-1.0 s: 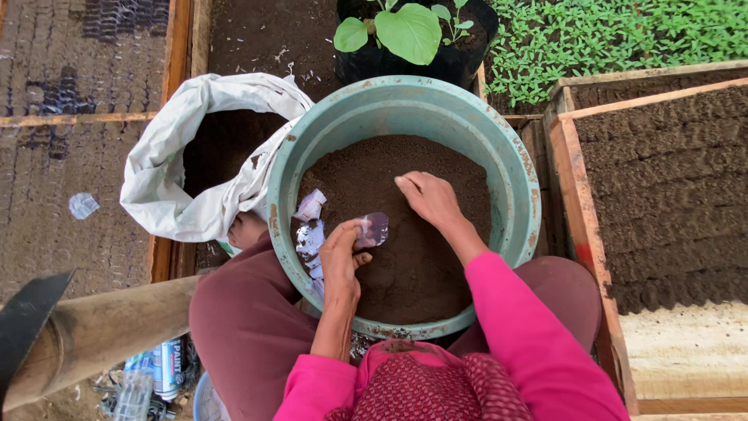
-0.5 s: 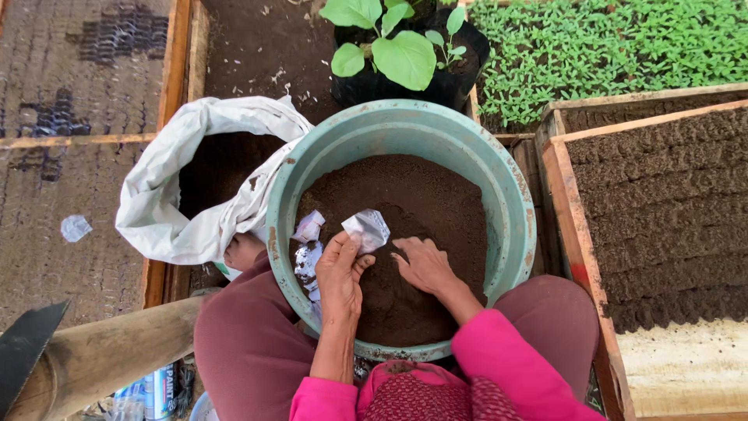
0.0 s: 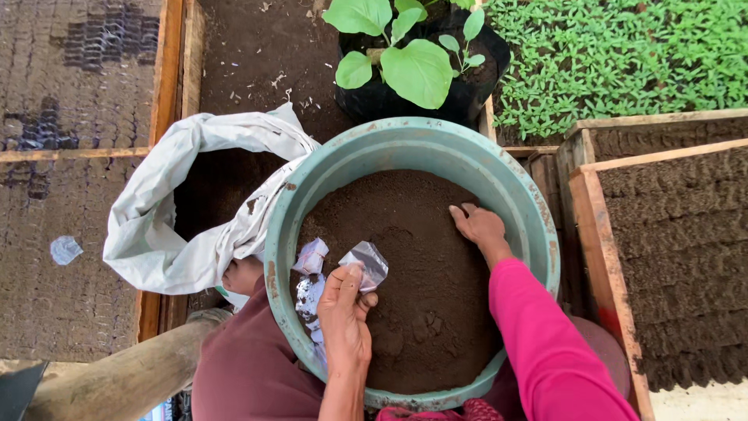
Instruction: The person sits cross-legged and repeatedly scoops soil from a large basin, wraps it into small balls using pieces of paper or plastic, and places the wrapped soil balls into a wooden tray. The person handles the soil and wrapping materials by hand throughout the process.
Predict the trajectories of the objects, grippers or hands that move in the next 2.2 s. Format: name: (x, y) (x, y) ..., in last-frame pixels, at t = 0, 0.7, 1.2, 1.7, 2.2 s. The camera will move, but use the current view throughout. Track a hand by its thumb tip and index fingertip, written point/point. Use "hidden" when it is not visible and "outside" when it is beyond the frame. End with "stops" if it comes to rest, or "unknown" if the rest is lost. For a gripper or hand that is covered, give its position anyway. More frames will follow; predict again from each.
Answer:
small clear plastic pouch: (365, 265) (369, 281) (399, 313) (429, 341) (427, 348)
left hand: (355, 273)/(357, 272) (360, 283)/(363, 274) (397, 310)/(399, 307) (420, 334)/(423, 330) (407, 343)/(401, 322)
right hand: (453, 210)/(466, 208) (392, 306)/(392, 289) (450, 283)/(455, 286) (474, 276)/(459, 285) (445, 280)/(432, 282)

